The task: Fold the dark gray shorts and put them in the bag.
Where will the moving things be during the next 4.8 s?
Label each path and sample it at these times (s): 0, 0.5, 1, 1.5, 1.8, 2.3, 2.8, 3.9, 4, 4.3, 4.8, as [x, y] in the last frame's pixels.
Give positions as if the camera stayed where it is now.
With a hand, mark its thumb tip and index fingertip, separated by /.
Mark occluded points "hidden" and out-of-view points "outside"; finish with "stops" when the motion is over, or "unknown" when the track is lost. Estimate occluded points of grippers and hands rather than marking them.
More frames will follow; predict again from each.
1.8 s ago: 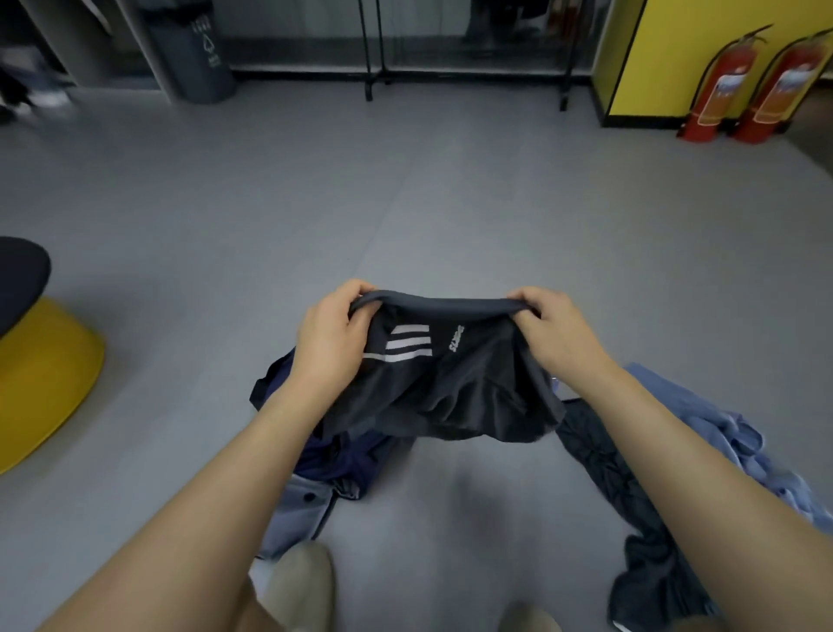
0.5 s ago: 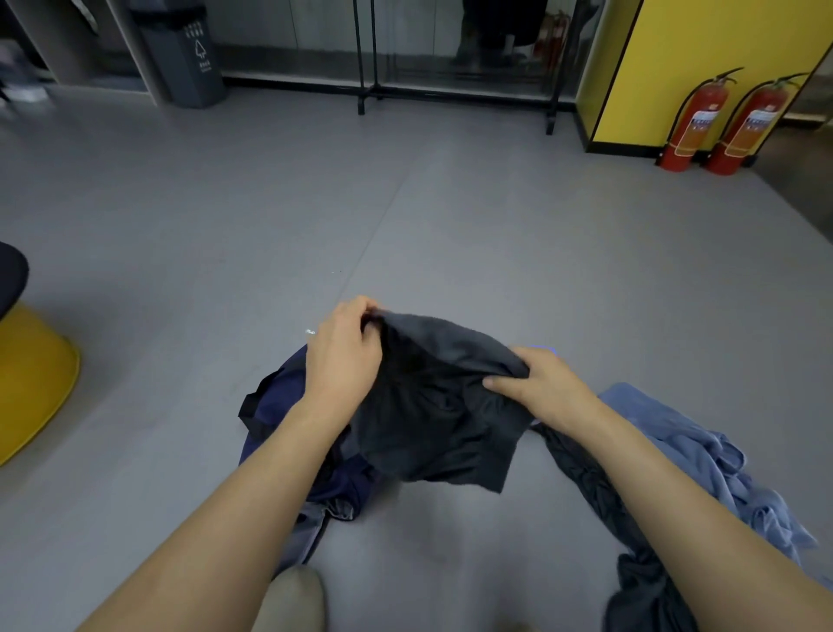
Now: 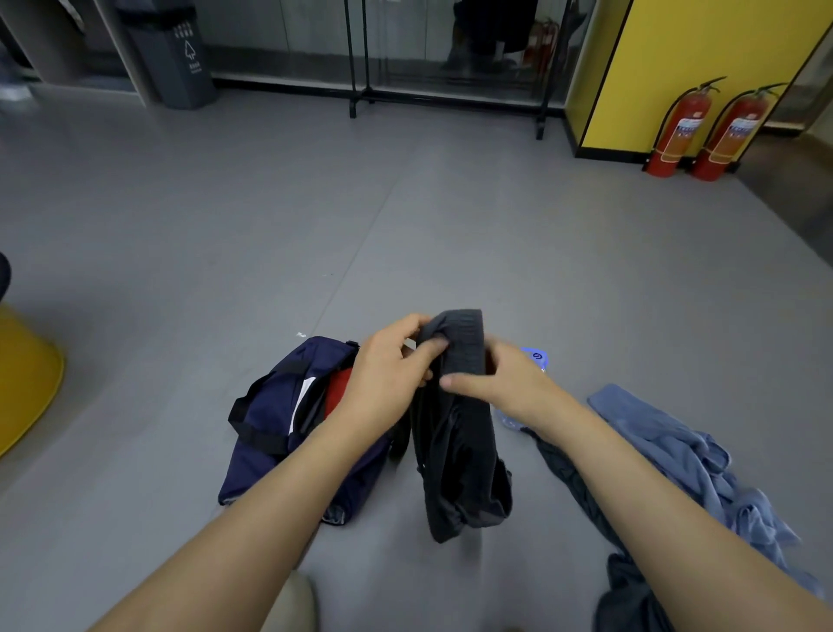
dark gray shorts: [458, 424] [443, 436] [446, 409] [404, 451] [410, 445] [451, 419] [454, 418] [430, 418] [432, 413] [448, 415] [458, 460]
left hand: [441, 337]/[450, 335] [450, 339]/[452, 339] [396, 308]/[386, 322] [432, 335]/[427, 342] [441, 352]/[438, 308] [352, 356]/[387, 338] [397, 377]/[382, 377] [344, 334]/[334, 346] [337, 338]/[348, 331] [338, 346]/[355, 356] [367, 395]/[359, 395]
right hand: [446, 382]/[442, 354] [436, 375]/[464, 373] [491, 395]/[513, 392] [400, 399]/[411, 385] [427, 363]/[434, 369] [530, 366]/[500, 353] [551, 348]/[530, 341] [549, 363]/[522, 362] [545, 356]/[523, 359] [519, 352]/[517, 357] [556, 392]/[568, 394]

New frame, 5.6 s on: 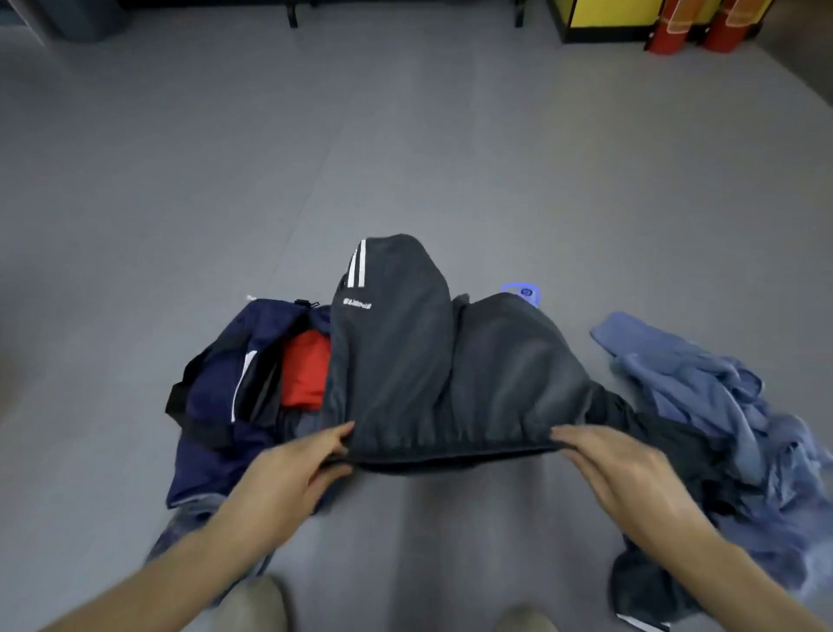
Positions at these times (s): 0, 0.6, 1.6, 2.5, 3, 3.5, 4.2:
dark gray shorts: [449, 371] [460, 475] [440, 476] [416, 495] [424, 493] [422, 493] [366, 487]
left hand: [356, 466]/[357, 426] [398, 544]/[372, 566] [405, 556]/[400, 513] outside/[483, 596] outside/[486, 586] outside/[484, 613] [316, 607]/[325, 547]
right hand: [566, 447]/[554, 435] [503, 566]/[501, 562] [460, 567]/[470, 521] [508, 428]/[513, 418] [532, 422]/[532, 405] [529, 417]/[536, 410] [390, 452]/[381, 435]

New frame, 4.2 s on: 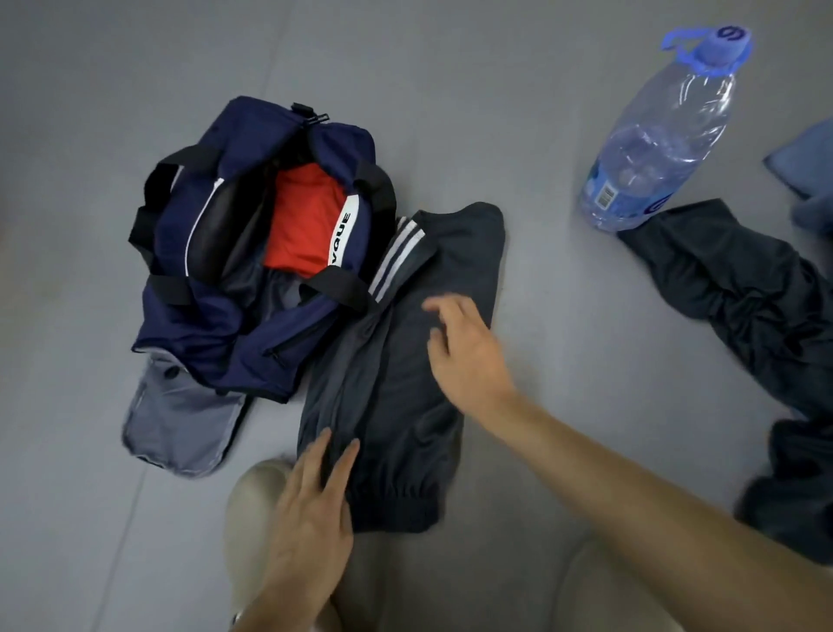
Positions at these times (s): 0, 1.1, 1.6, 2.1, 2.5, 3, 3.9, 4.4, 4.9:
dark gray shorts: [404, 371] [493, 362] [484, 372] [489, 372] [478, 368] [498, 305] [499, 299] [501, 288] [503, 287]
left hand: [345, 499]/[353, 437] [475, 491]/[451, 430] [434, 464]/[414, 425] [450, 479]/[423, 419] [402, 496]/[395, 431] [487, 390]/[478, 339] [492, 448]/[498, 386] [491, 387]/[497, 371] [486, 384]/[500, 362]
right hand: [438, 329]/[424, 305] [513, 464]/[509, 442] [475, 219]/[463, 220] [485, 262]/[466, 256] [433, 288]/[422, 255] [510, 363]/[520, 312] [524, 401]/[534, 409] [539, 371]/[565, 397] [526, 404]/[515, 367]

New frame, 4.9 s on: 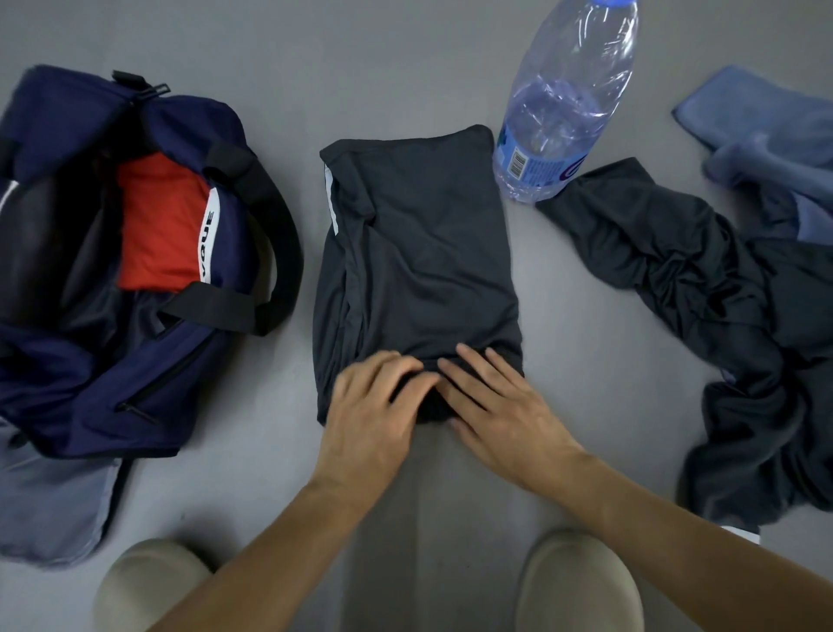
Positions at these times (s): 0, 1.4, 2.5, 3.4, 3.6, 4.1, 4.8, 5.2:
dark gray shorts: [419, 280] [412, 295] [409, 290] [403, 299] [406, 308] [405, 300] [408, 294] [408, 291]
left hand: [412, 394]/[425, 368] [411, 374]/[393, 372] [403, 409]/[412, 338] [385, 344]/[374, 317] [391, 360]/[406, 330] [385, 385]/[387, 334] [379, 332]/[377, 292] [390, 358]/[385, 298]
right hand: [460, 409]/[444, 369] [474, 375]/[481, 370] [472, 397]/[453, 347] [473, 348]/[451, 332] [456, 374]/[439, 335] [467, 368]/[454, 329] [474, 326]/[444, 296] [450, 354]/[446, 296]

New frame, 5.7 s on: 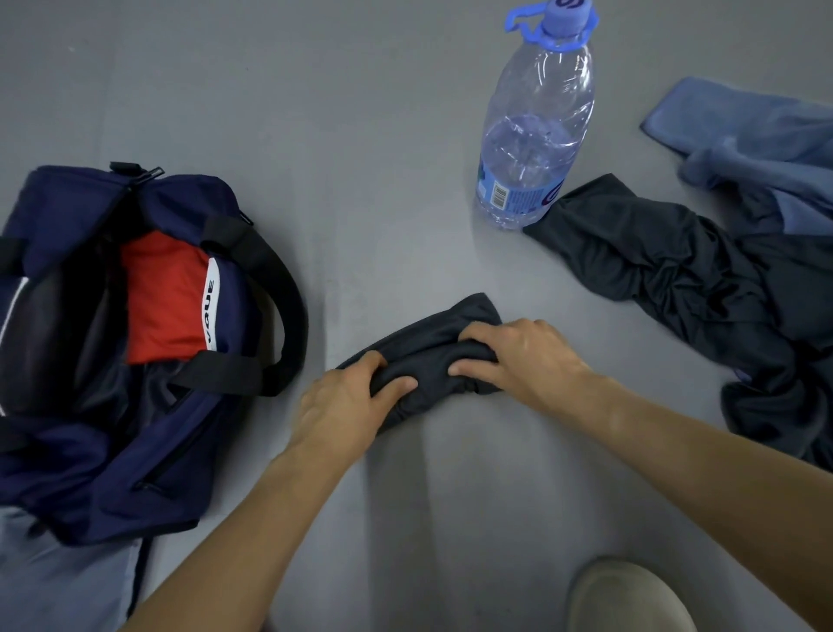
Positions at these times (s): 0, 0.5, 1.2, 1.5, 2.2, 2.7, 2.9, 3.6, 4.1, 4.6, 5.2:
dark gray shorts: [423, 361] [416, 362] [418, 363] [418, 361] [411, 334] [239, 203] outside [44, 323] [113, 350] [175, 378] [185, 358]
navy duffel bag: [120, 352] [120, 352] [120, 352] [120, 352] [120, 352] [120, 352] [120, 352] [120, 352] [153, 347] [174, 347] [188, 342]
left hand: [409, 375]/[383, 371] [422, 423]/[393, 377] [383, 367]/[391, 331] [382, 355]/[402, 331] [392, 343]/[394, 299] [194, 167]/[223, 141] outside/[133, 35] [44, 281]/[99, 271] [153, 352]/[98, 339] [209, 404]/[171, 379] [218, 368]/[168, 344]
right hand: [453, 365]/[465, 343] [460, 400]/[456, 354] [460, 346]/[436, 329] [438, 391]/[434, 329] [437, 357]/[432, 304] [270, 183]/[283, 114] outside [19, 317]/[91, 246] [178, 339]/[187, 309] [216, 373]/[195, 322] [252, 330]/[239, 310]

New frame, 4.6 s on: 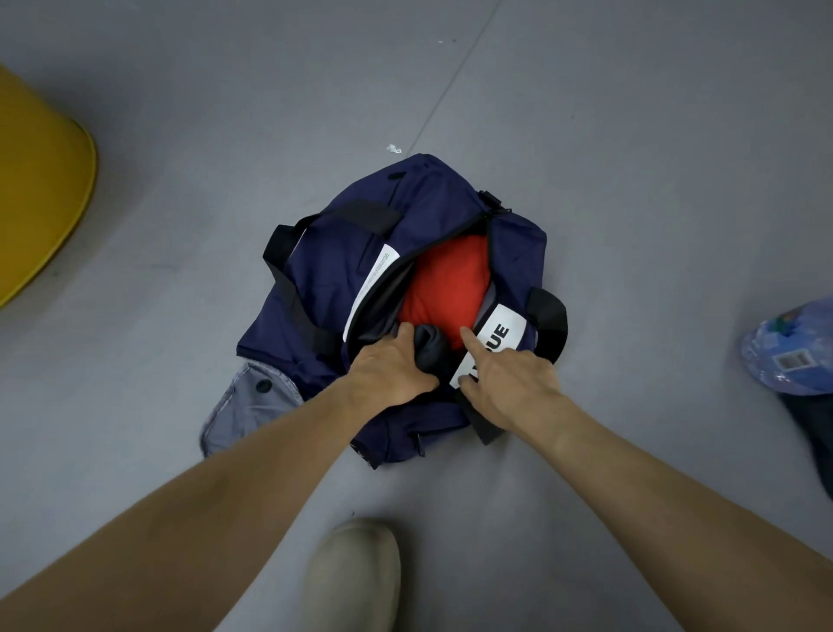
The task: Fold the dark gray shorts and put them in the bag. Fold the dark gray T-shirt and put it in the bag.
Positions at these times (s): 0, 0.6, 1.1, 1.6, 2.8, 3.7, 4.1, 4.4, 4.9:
dark gray shorts: [427, 349] [449, 342] [454, 348] [446, 357] [446, 357] [446, 357] hidden hidden hidden
dark gray T-shirt: [815, 437] [815, 437] [815, 437] [815, 437] outside outside [789, 447] outside outside
navy duffel bag: [397, 306] [408, 309] [400, 307] [380, 296] stops
left hand: [435, 381]/[411, 342] [461, 361]/[430, 318] [478, 375]/[430, 331] [506, 342]/[477, 293] outside unknown
right hand: [462, 366]/[463, 316] [518, 355]/[517, 334] [509, 375]/[525, 281] [548, 375]/[590, 304] outside unknown

